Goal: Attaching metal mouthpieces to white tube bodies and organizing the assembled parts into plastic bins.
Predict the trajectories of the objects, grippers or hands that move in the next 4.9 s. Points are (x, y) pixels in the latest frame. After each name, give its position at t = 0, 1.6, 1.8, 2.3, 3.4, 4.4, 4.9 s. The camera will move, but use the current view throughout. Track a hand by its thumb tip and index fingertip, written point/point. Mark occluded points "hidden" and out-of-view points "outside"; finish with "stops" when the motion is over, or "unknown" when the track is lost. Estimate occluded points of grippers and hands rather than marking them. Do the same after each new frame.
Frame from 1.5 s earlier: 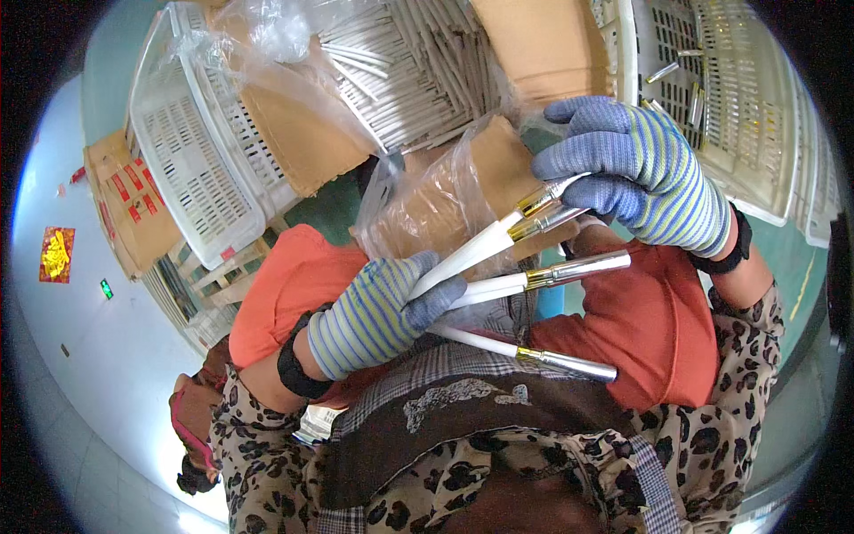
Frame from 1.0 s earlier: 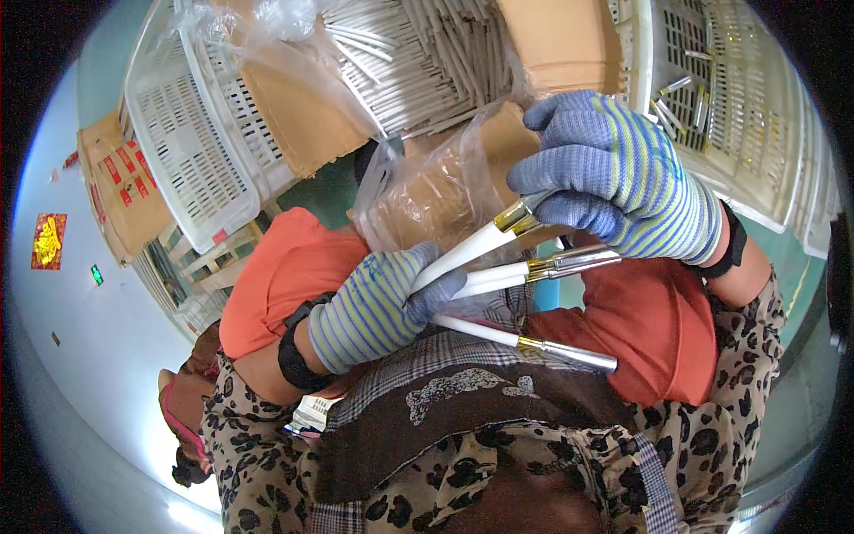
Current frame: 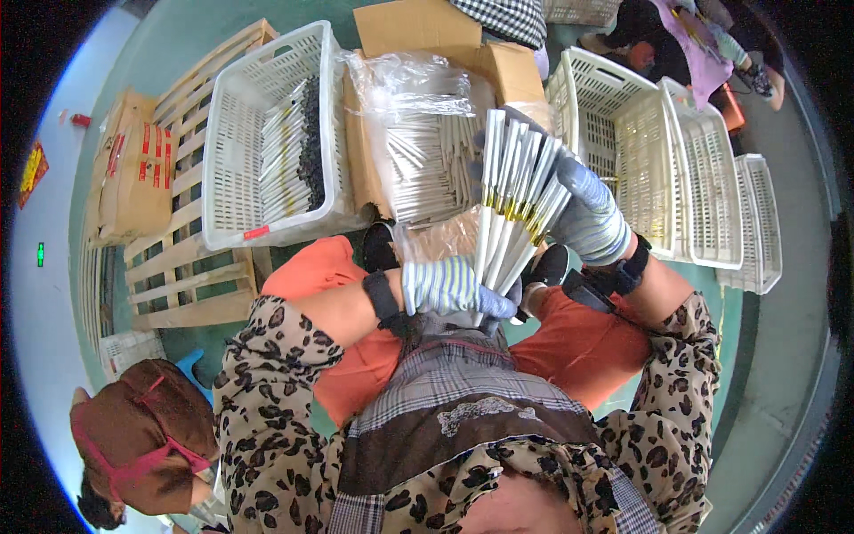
bunch of white tubes with metal mouthpieces: (514, 214) (485, 275) (339, 99) (309, 174) (298, 200) (301, 209) (304, 206)
left hand: (516, 314)/(515, 307) (518, 290)/(520, 288) (361, 118)/(378, 118) (308, 189)/(309, 168) (300, 204)/(293, 194) (292, 211)/(287, 209) (296, 209)/(295, 196)
right hand: (578, 156)/(504, 118) (513, 221)/(498, 180) (577, 170)/(555, 140) (525, 200)/(511, 194) (512, 218)/(499, 211) (517, 225)/(501, 218) (515, 231)/(501, 222)

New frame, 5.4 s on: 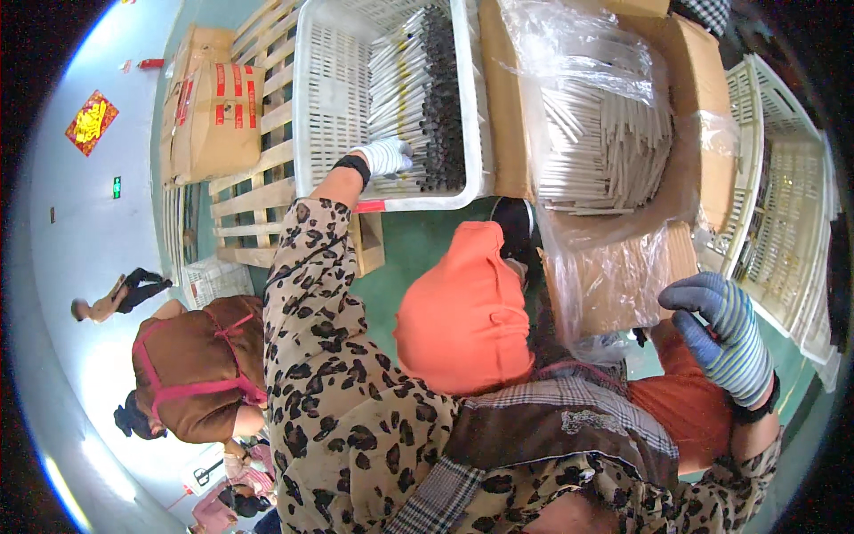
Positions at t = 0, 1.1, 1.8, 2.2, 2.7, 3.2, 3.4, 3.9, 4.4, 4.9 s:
bunch of white tubes: hidden hidden hidden (649, 163) (696, 307) (690, 281) (670, 261) (679, 261) (701, 310) (707, 303)
left hand: (410, 164)/(410, 156) (567, 108)/(520, 109) (531, 120)/(522, 118) (659, 190)/(640, 199) (694, 333)/(687, 326) (686, 316)/(677, 317) (671, 286)/(664, 292) (669, 249)/(676, 269) (703, 332)/(684, 338) (661, 201)/(699, 223)
right hand: (682, 318)/(678, 302) (690, 432)/(686, 401) (689, 425)/(686, 396) (720, 345)/(724, 316) (745, 322)/(731, 270) (730, 272)/(727, 237) (814, 253)/(819, 235) (644, 375)/(634, 366) (751, 269)/(720, 250) (776, 342)/(760, 320)

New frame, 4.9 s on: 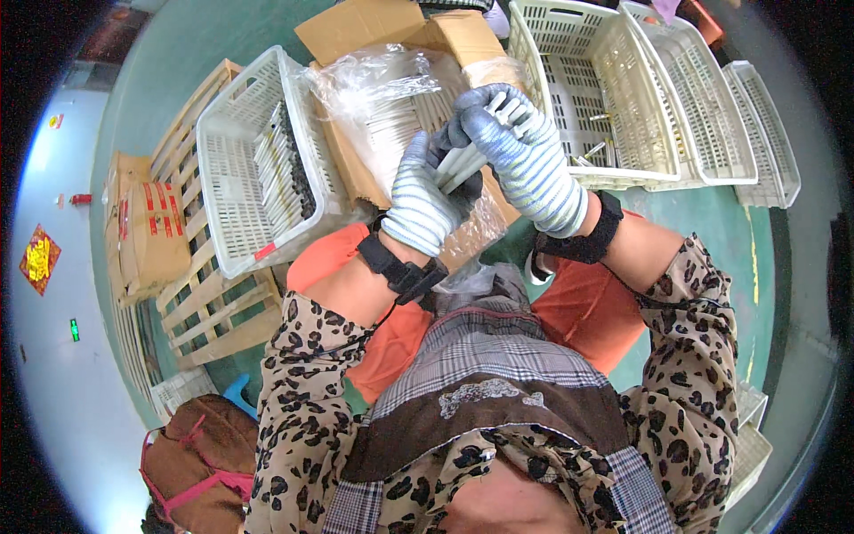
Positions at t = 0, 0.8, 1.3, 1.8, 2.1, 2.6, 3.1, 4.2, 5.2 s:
bunch of white tubes: (467, 155) (500, 154) (505, 199) (507, 205) (507, 212) (510, 221) (507, 229) (491, 197) (502, 228)
silver and gold metal mouthpiece: hidden hidden hidden hidden (576, 122) (571, 160) (566, 183) (519, 136) (547, 171)
single white tube: hidden hidden (524, 228) (523, 232) (522, 243) (524, 252) (527, 267) (514, 229) (525, 261)
left hand: (417, 131)/(452, 125) (462, 157)/(464, 169) (462, 190)/(461, 199) (474, 192)/(469, 205) (470, 198)/(466, 212) (475, 206)/(473, 215) (481, 216)/(477, 223) (458, 198)/(453, 207) (476, 219)/(471, 225)
right hand: (477, 105)/(458, 111) (600, 74)/(598, 82) (579, 164)/(578, 164) (587, 150)/(582, 149) (597, 101)/(586, 98) (585, 152)/(574, 145) (572, 189)/(558, 179) (594, 148)/(592, 140) (553, 207)/(545, 199)

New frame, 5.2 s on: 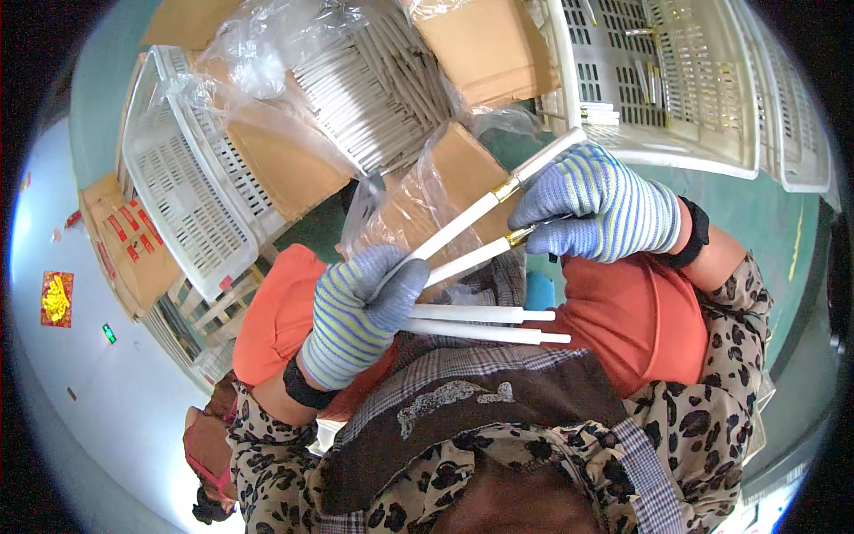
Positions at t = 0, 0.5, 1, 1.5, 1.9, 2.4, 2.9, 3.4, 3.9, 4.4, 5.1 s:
bunch of white tubes: (456, 274) (409, 212) (417, 210) (426, 224) (434, 231) (432, 233) (434, 234) (438, 237) (422, 226) (430, 238) (423, 231)
silver and gold metal mouthpiece: (539, 163) (438, 75) (452, 81) (468, 109) (483, 116) (486, 106) (495, 105) (501, 114) (479, 117) (498, 127) (489, 124)
silver and gold metal mouthpiece: (536, 228) (479, 112) (486, 113) (491, 141) (502, 147) (505, 140) (511, 144) (513, 152) (492, 148) (506, 162) (499, 158)
silver and gold metal mouthpiece: hidden hidden hidden (537, 195) (539, 221) (530, 228) (528, 237) (525, 245) (523, 226) (518, 253) (506, 243)
single white tube: hidden hidden hidden (447, 246) (454, 257) (447, 262) (451, 265) (451, 271) (436, 256) (442, 273) (436, 263)
single white tube: (483, 332) (447, 257) (458, 243) (460, 261) (467, 269) (461, 274) (460, 278) (459, 284) (447, 273) stops
left hand: (415, 270)/(413, 272) (361, 234)/(364, 239) (379, 234)/(374, 239) (392, 245)/(380, 245) (399, 249)/(386, 246) (394, 259)/(379, 248) (398, 265)/(383, 251) (398, 268)/(384, 252) (387, 252)/(375, 241) (398, 267)/(385, 251) (381, 256)/(374, 245)
right hand: (537, 250)/(528, 226) (616, 28)/(617, 23) (618, 59)/(609, 44) (559, 201)/(547, 178) (554, 229)/(546, 206) (543, 244)/(540, 223) (537, 252)/(548, 235) (535, 262)/(551, 246) (523, 236)/(522, 217) (527, 267)/(531, 257) (518, 252)/(517, 236)

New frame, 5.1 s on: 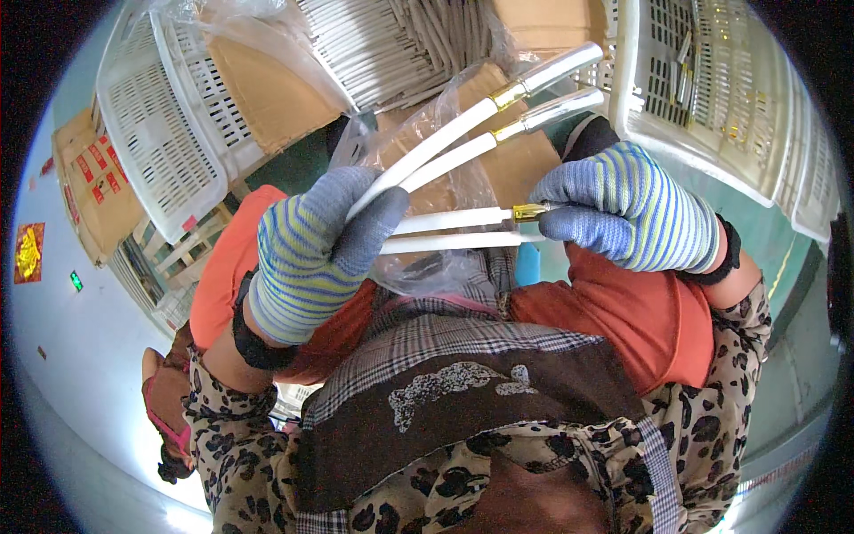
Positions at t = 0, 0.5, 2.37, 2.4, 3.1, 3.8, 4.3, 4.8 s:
bunch of white tubes: (440, 180) (452, 191) (430, 194) (432, 196) (466, 226) (462, 187) (258, 76) (179, 139)
silver and gold metal mouthpiece: (547, 73) (564, 92) (532, 89) (533, 92) (566, 163) (551, 111) outside (193, 109)
silver and gold metal mouthpiece: (550, 113) (560, 130) (536, 132) (535, 135) (565, 182) (559, 134) (297, 4) (198, 112)
silver and gold metal mouthpiece: (536, 211) (528, 226) (519, 228) (518, 229) (535, 233) (530, 202) (504, 155) (547, 117)
single white tube: (451, 220) (460, 234) (440, 234) (439, 235) (479, 243) (470, 214) (406, 160) (468, 79)
single white tube: (460, 242) (461, 250) (443, 249) (443, 250) (483, 268) (483, 230) (465, 211) hidden
left hand: (383, 204)/(376, 189) (403, 224)/(396, 203) (393, 209)/(378, 199) (391, 209)/(376, 199) (426, 248)/(418, 229) (425, 210)/(417, 205) (237, 151)/(253, 149) (165, 163)/(172, 168)
right hand: (552, 225)/(548, 205) (551, 237)/(549, 253) (522, 249)/(522, 216) (521, 250)/(521, 216) (557, 244)/(548, 213) (552, 224)/(539, 176) (512, 166)/(504, 143) (550, 124)/(537, 105)

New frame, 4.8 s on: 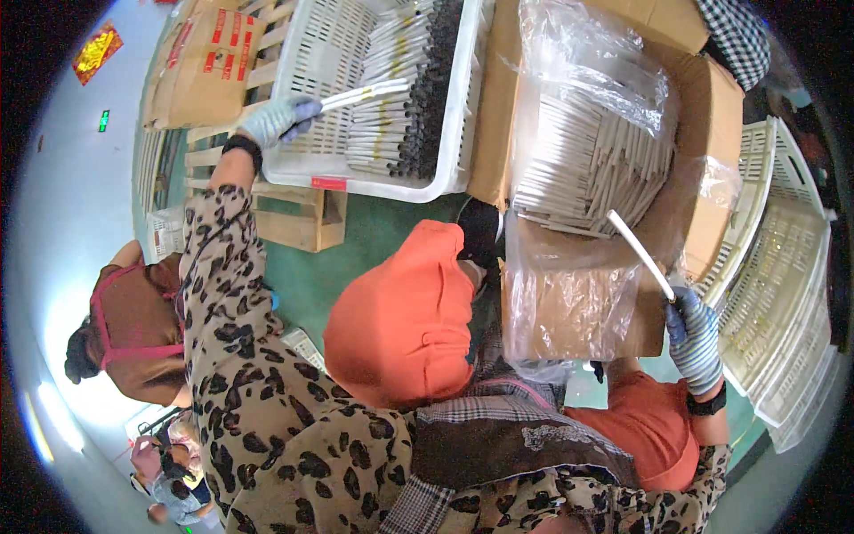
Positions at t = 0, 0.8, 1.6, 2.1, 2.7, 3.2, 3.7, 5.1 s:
silver and gold metal mouthpiece: (673, 303) (660, 336) (604, 471) (598, 488) (588, 486) (635, 475) hidden hidden
single white tube: (640, 254) (606, 271) (591, 462) (585, 482) (572, 491) (572, 406) (571, 313) (630, 304)
left hand: (322, 105)/(318, 115) (520, 120)/(539, 91) (568, 457)/(582, 440) (551, 485)/(575, 467) (554, 495)/(582, 475) (550, 408)/(553, 395) (607, 301)/(625, 272) (638, 323)/(637, 305)
right hand: (671, 307)/(671, 294) (652, 351)/(659, 327) (605, 488)/(614, 465) (589, 512)/(600, 479) (602, 496)/(613, 484) (626, 490)/(625, 484) (656, 330)/(656, 327) (561, 318)/(558, 306)

